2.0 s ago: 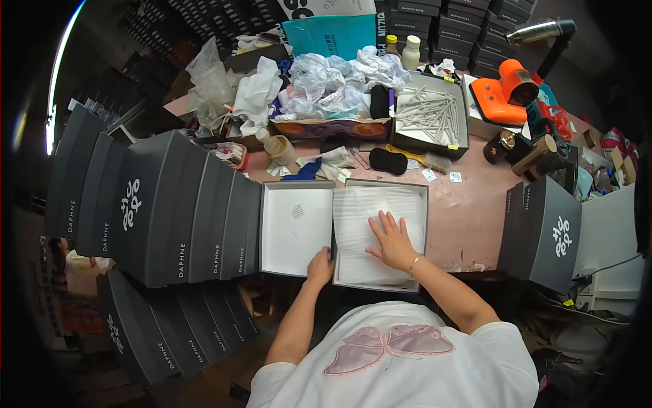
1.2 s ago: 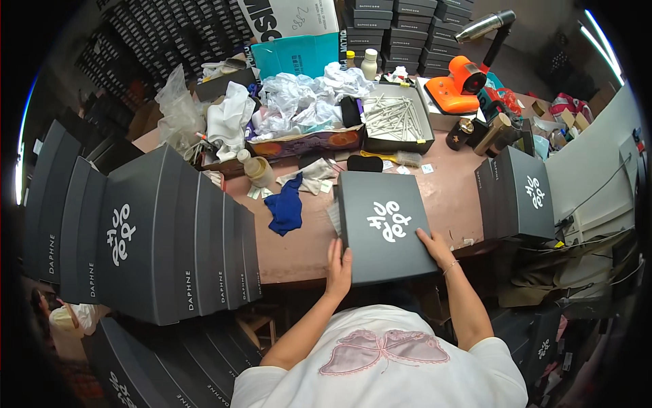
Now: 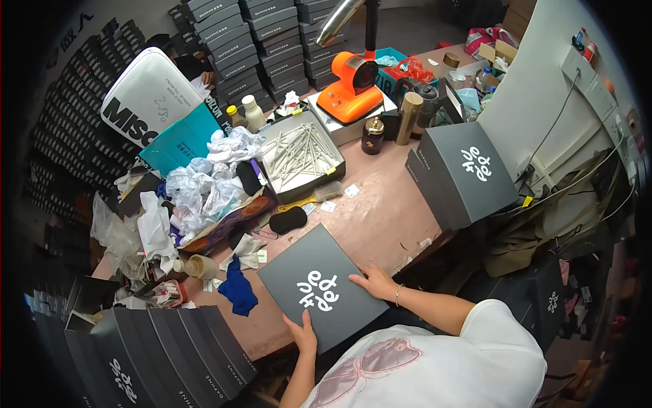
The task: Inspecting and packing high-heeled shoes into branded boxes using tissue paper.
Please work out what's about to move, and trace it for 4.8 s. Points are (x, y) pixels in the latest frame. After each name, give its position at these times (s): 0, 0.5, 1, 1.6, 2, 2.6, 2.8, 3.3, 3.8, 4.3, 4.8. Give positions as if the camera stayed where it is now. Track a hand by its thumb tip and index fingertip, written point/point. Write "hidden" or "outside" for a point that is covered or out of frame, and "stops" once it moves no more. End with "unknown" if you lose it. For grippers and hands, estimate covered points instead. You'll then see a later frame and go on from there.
dark gray shoebox lid with white logo: (318, 290) (319, 296) (340, 277) (488, 145) (484, 149) (485, 137) stops
dark gray shoebox lid with white logo: (123, 380) (123, 380) (123, 380) (123, 380) (123, 380) (123, 380) (123, 380) (124, 382) (253, 342) (333, 274) (314, 262)
gray shoebox base: (172, 363) (172, 363) (172, 363) (172, 363) (172, 363) (172, 363) (172, 363) outside (269, 334) (338, 277) (333, 271)
left hand: (306, 312)/(284, 308) (313, 319)/(287, 314) (301, 304)/(315, 291) (452, 184)/(441, 180) (460, 202)/(445, 199) (441, 217)/(430, 210) (383, 268)/(372, 256) outside (257, 403)/(251, 378) (290, 308)/(310, 309) (284, 298)/(299, 291)
right hand: (351, 277)/(355, 269) (356, 282)/(361, 275) (380, 284)/(384, 260) (516, 144)/(506, 156) (503, 137)/(496, 149) (490, 92)/(476, 84) (370, 203)/(354, 191) (138, 377)/(141, 324) (326, 300)/(307, 270) (367, 248)/(370, 253) (364, 229)/(358, 238)

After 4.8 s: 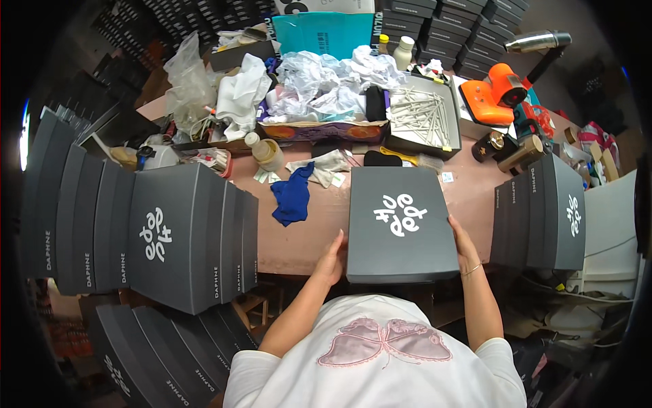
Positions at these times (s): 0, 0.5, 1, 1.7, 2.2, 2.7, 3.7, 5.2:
dark gray shoebox lid with white logo: (399, 216) (317, 225) (298, 237) stops
white ribbed foam sheet: hidden (394, 230) (394, 230) (453, 227) (433, 230) (396, 229) (277, 195) (326, 213)
white shoe dust bag: hidden hidden hidden (398, 209) (415, 184) (485, 232) stops
white shoe dust bag: hidden hidden hidden hidden hidden hidden (389, 229) (464, 220)
left hand: (340, 231)/(353, 233) (312, 243)/(294, 202) (352, 271)/(347, 262) (385, 271)/(392, 242) (378, 267)/(386, 240) (328, 262)/(330, 261) (263, 224)/(267, 218) (316, 219)/(313, 193)
right hand: (449, 216)/(436, 220) (339, 289)/(338, 257) (414, 260)/(414, 250) (410, 262)/(408, 253) (428, 202)/(428, 186) (444, 235)/(449, 214) (359, 255)/(360, 233) (400, 235)/(400, 228)

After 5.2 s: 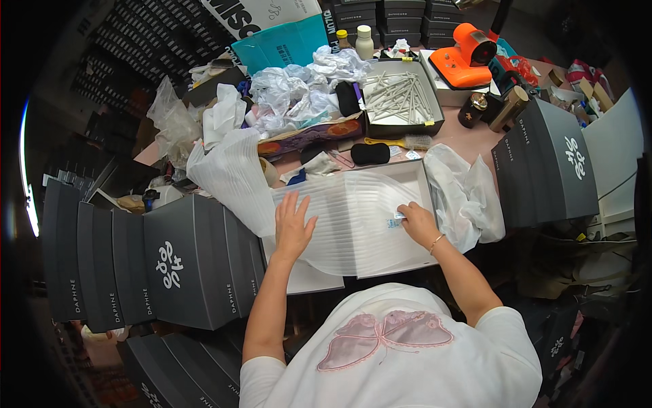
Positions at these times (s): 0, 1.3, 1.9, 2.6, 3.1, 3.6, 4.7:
gray shoebox base: (390, 219) (390, 219) (390, 219) (395, 207) (385, 229) (380, 224) (380, 224)
white ribbed foam sheet: (321, 214) (391, 214) (390, 216) (393, 212) (386, 229) (381, 229) (387, 225)
left hand: (315, 222)/(306, 198) (402, 257)/(404, 228) (369, 248)/(359, 233) (337, 211)/(337, 207) (352, 239)/(344, 232) (357, 275)/(354, 267) (379, 257)/(378, 230)
right hand: (403, 219)/(401, 213) (489, 180)/(484, 163) (385, 257)/(375, 221) (463, 212)/(456, 179) (425, 208)/(417, 210) (377, 260)/(370, 244) (439, 206)/(446, 203)

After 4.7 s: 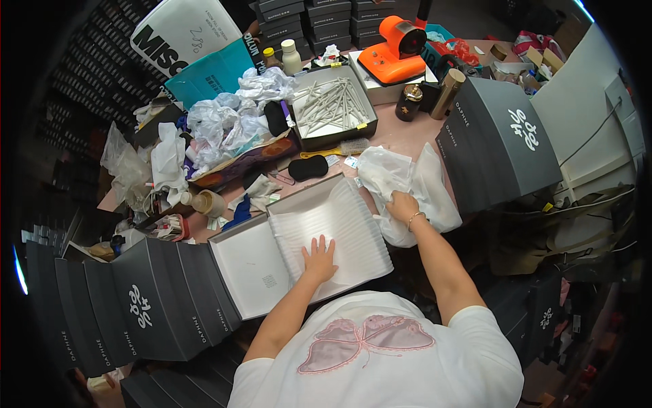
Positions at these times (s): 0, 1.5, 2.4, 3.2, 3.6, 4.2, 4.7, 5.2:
white ribbed foam sheet: (332, 237) (318, 232) stops
white shoe dust bag: (388, 186) (306, 258) (323, 230) (295, 228) stops
champagne satin high-heeled shoe: hidden hidden (353, 170) (291, 240) (311, 249) (314, 247) (295, 254) (307, 255)
left hand: (337, 266)/(331, 240) (298, 273)/(297, 261) (333, 256)/(334, 245) (259, 231)/(298, 224) (283, 244)/(314, 229) (283, 243)/(310, 231) (266, 250)/(298, 237) (284, 252)/(306, 241)
right hand: (388, 206)/(395, 201) (347, 222)/(337, 213) (376, 183)/(377, 182) (343, 182)/(348, 174) (306, 237)/(298, 233) (322, 259)/(324, 250) (320, 242)/(321, 239) (327, 262)/(327, 258)

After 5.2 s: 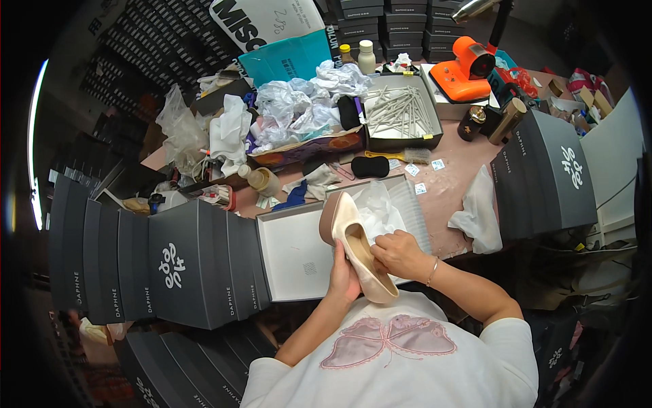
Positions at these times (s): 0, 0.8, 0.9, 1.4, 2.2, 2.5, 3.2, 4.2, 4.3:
champagne satin high-heeled shoe: (359, 248) (358, 249) (365, 252) (360, 251) (371, 255) (391, 279) (370, 264) (352, 262) (354, 259)
white toe shaper insert: hidden hidden hidden (365, 249) (395, 216) stops
left hand: (338, 240)/(360, 234) (336, 241)/(361, 236) (343, 244)/(369, 240) (332, 244)/(362, 238) (361, 289)/(336, 226) (372, 310)/(358, 268) (342, 212)/(356, 221) (315, 225)/(330, 221) (319, 222)/(334, 218)
right hand: (378, 258)/(379, 254) (387, 252)/(390, 247) (377, 246)/(379, 243) (383, 263)/(388, 260) (373, 265)/(353, 224) (394, 310)/(361, 280) (354, 264)/(359, 261) (354, 282)/(342, 263) (362, 296)/(352, 271)

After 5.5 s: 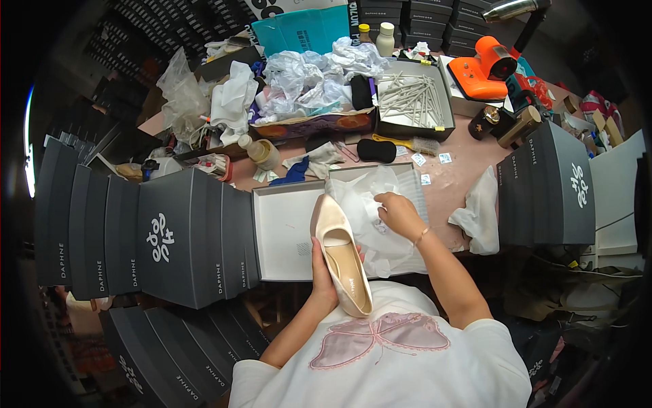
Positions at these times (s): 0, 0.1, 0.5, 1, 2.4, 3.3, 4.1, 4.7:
white shoe dust bag: (479, 212) (479, 212) (479, 212) (479, 212) (479, 212) (477, 209) (378, 213) (336, 248)
champagne satin high-heeled shoe: (341, 255) (343, 255) (349, 250) (355, 253) (374, 247) (388, 224) stops
white toe shaper insert: (384, 202) (383, 207) (385, 216) (351, 234) hidden hidden hidden hidden
left hand: (311, 239)/(348, 239) (312, 237)/(350, 238) (320, 232)/(354, 231) (339, 239)/(360, 240) (360, 226)/(386, 235) (370, 215)/(363, 201) (330, 218)/(342, 201) (284, 231)/(303, 218)
right hand: (377, 213)/(374, 202) (379, 218)/(376, 207) (381, 221)/(379, 204) (367, 230)/(361, 180) (370, 249)/(382, 247) (470, 219)/(488, 205) (339, 278)/(340, 270) (385, 284)/(375, 261)

